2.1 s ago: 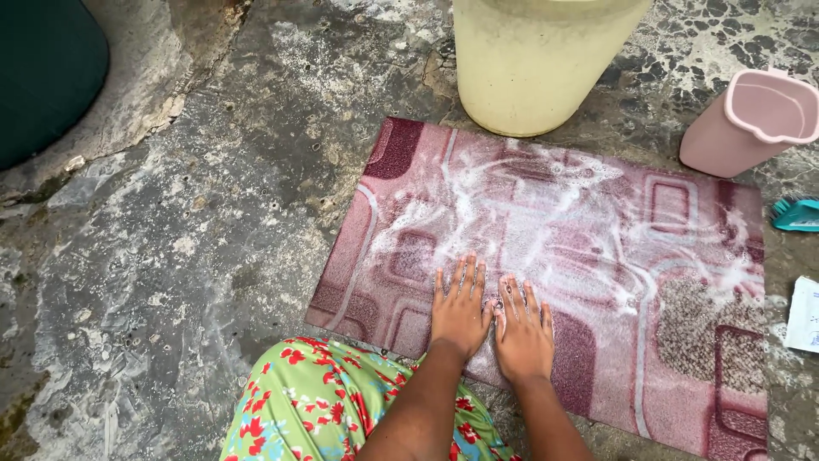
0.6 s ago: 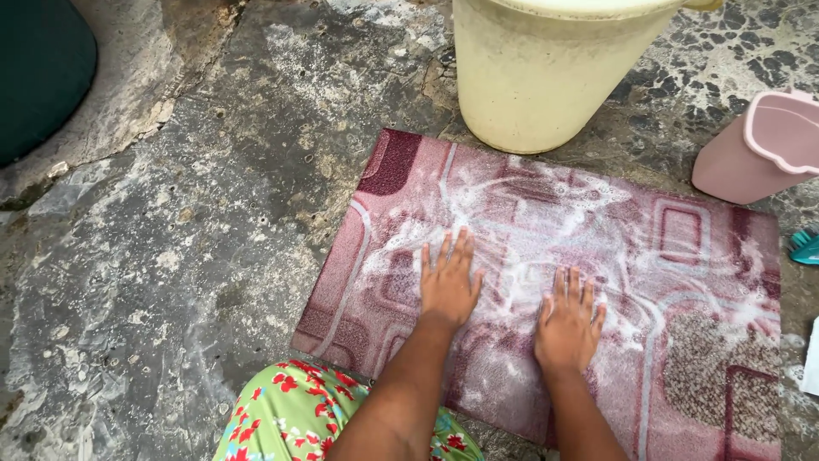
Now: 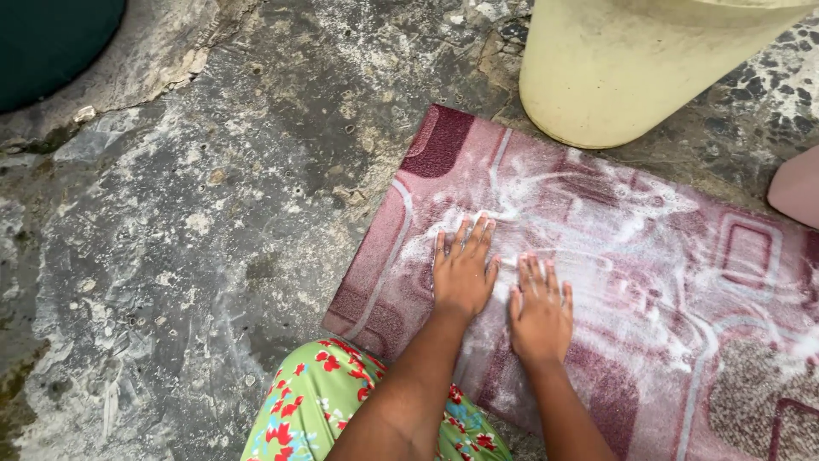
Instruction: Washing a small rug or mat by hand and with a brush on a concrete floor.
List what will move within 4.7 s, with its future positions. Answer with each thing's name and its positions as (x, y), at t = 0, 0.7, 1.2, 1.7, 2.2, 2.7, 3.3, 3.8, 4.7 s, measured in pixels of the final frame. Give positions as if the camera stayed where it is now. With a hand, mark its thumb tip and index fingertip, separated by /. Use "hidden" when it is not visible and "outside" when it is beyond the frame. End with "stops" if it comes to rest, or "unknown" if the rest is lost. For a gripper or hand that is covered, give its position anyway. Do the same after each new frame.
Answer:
left hand: (502, 261)/(496, 223) (486, 257)/(480, 219) (483, 260)/(477, 221) (619, 322)/(630, 283) (665, 331)/(670, 289) (673, 300)/(688, 265) (676, 292)/(686, 253) (688, 259)/(698, 221) (679, 256)/(684, 217)
right hand: (515, 287)/(526, 256) (523, 342)/(531, 305) (616, 379)/(639, 346) (686, 371)/(719, 353) (650, 374)/(678, 347) (712, 356)/(736, 326) (667, 298)/(683, 268) (702, 261)/(723, 232) (710, 311)/(730, 283)

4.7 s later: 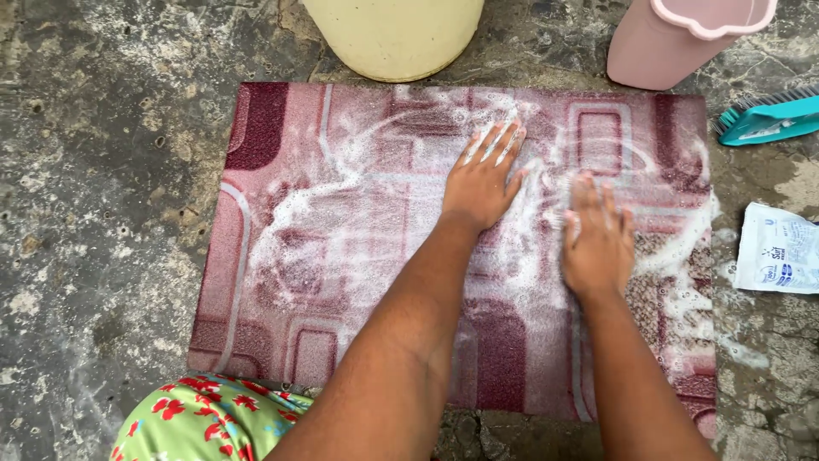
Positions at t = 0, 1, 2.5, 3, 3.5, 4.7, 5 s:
teal scrub brush: (772, 119) (772, 119) (772, 119) (807, 97) (791, 100) (676, 151) (609, 141)
left hand: (523, 166)/(518, 124) (352, 267)/(329, 241) (579, 193)/(578, 151) (592, 181)/(594, 138) (593, 180)/(592, 139) (578, 170)/(579, 128) (584, 160)/(577, 120)
right hand: (566, 213)/(580, 177) (443, 303)/(444, 265) (578, 217)/(601, 181) (747, 85)/(783, 66) (747, 124)/(792, 104) (662, 170)/(681, 134) (602, 165)/(611, 132)

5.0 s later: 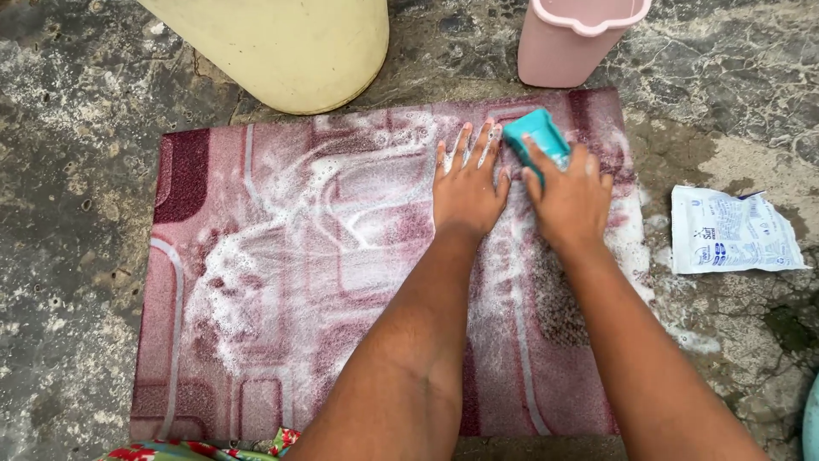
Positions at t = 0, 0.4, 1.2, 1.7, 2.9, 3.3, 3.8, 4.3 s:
teal scrub brush: (541, 147) (538, 123) (625, 120) (647, 139) (535, 188) (519, 207) (496, 211) (503, 180)
left hand: (508, 172)/(496, 134) (509, 170)/(498, 129) (507, 172)/(495, 133) (495, 168)/(495, 128) (487, 174)/(487, 132) (479, 189)/(478, 149) (455, 199)/(457, 160) (408, 206)/(410, 167)
right hand: (527, 175)/(530, 142) (529, 141)/(541, 110) (593, 134)/(614, 104) (617, 152)/(640, 124) (510, 213)/(519, 180) (498, 239)/(504, 205) (481, 241)/(493, 205) (465, 209)/(481, 178)

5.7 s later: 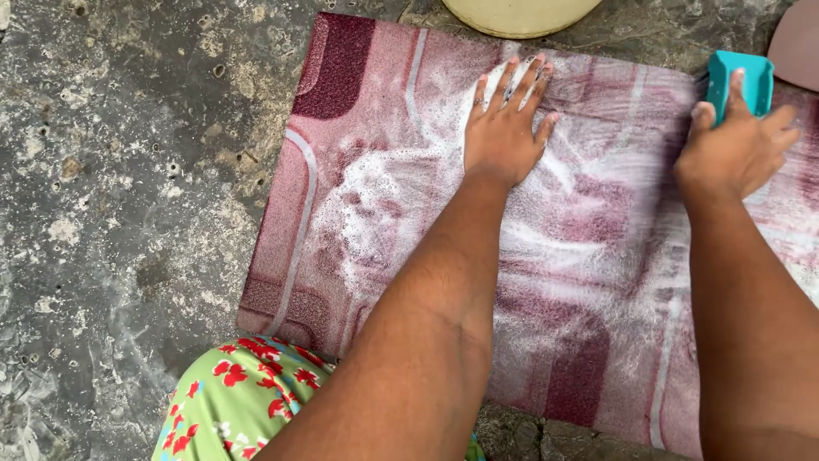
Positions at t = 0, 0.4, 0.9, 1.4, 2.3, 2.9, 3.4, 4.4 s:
teal scrub brush: (738, 92) (632, 103) (567, 147) (540, 173) (478, 149) (483, 115) (469, 87) (422, 77)
left hand: (556, 118)/(551, 69) (531, 112)/(526, 64) (456, 162)/(447, 115) (450, 186)/(440, 140) (452, 185)/(440, 146) (453, 181)/(441, 138) (450, 179)/(437, 133) (452, 181)/(431, 133)
right hand: (703, 108)/(737, 81) (604, 128)/(625, 94) (536, 180)/(545, 140) (518, 199)/(532, 165) (472, 178)/(477, 144) (477, 151)/(474, 122) (475, 121)/(461, 88) (438, 104)/(417, 72)

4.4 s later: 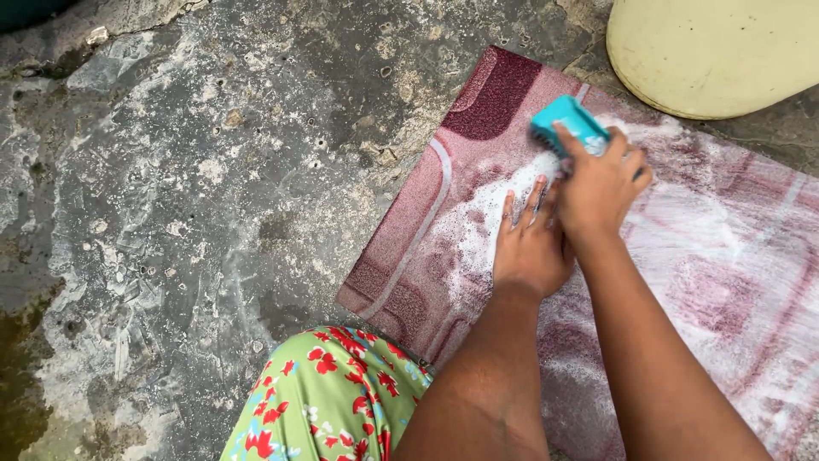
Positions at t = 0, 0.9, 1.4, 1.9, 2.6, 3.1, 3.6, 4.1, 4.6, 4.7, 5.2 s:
teal scrub brush: (575, 131) (558, 138) (561, 136) (580, 146) (552, 174) (714, 224) (744, 237) (774, 271) (774, 280) outside (812, 285)
left hand: (581, 236)/(572, 185) (570, 237)/(563, 181) (528, 173)/(501, 128) (518, 171)/(501, 130) (521, 172)/(505, 130) (515, 169)/(504, 125) (672, 253)/(671, 204) (666, 255)/(672, 205) (666, 257)/(676, 208) (664, 256)/(676, 208) (713, 258)/(698, 202)
right hand: (581, 159)/(572, 125) (551, 170)/(536, 140) (565, 162)/(551, 132) (562, 166)/(581, 138) (533, 198)/(549, 165) (668, 233)/(722, 199) (704, 249)/(796, 240) (733, 283)/outside (734, 287)/outside (817, 328)/outside (774, 292)/outside

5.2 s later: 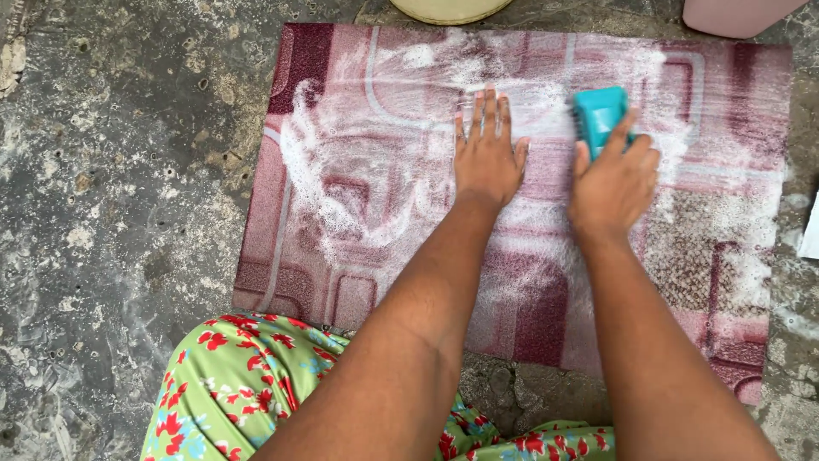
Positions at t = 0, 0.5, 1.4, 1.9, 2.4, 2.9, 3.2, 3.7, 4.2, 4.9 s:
teal scrub brush: (603, 124) (575, 80) (751, 136) (724, 193) (609, 180) (562, 194) (719, 255) (625, 203) (633, 147) (719, 171)
left hand: (525, 135)/(498, 95) (546, 116)/(538, 81) (504, 153)/(501, 108) (494, 181)/(487, 139) (496, 184)/(489, 143) (497, 186)/(491, 143) (498, 185)/(491, 144) (512, 177)/(494, 138) (563, 151)/(553, 103) (476, 162)/(472, 121)
right hand: (582, 143)/(644, 110) (555, 107)/(607, 62) (708, 149)/(796, 132) (676, 202)/(753, 186) (584, 198)/(641, 169) (548, 212)/(606, 185) (679, 259)/(757, 262) (599, 220)/(665, 193) (606, 172)/(669, 128) (586, 183)/(607, 152)

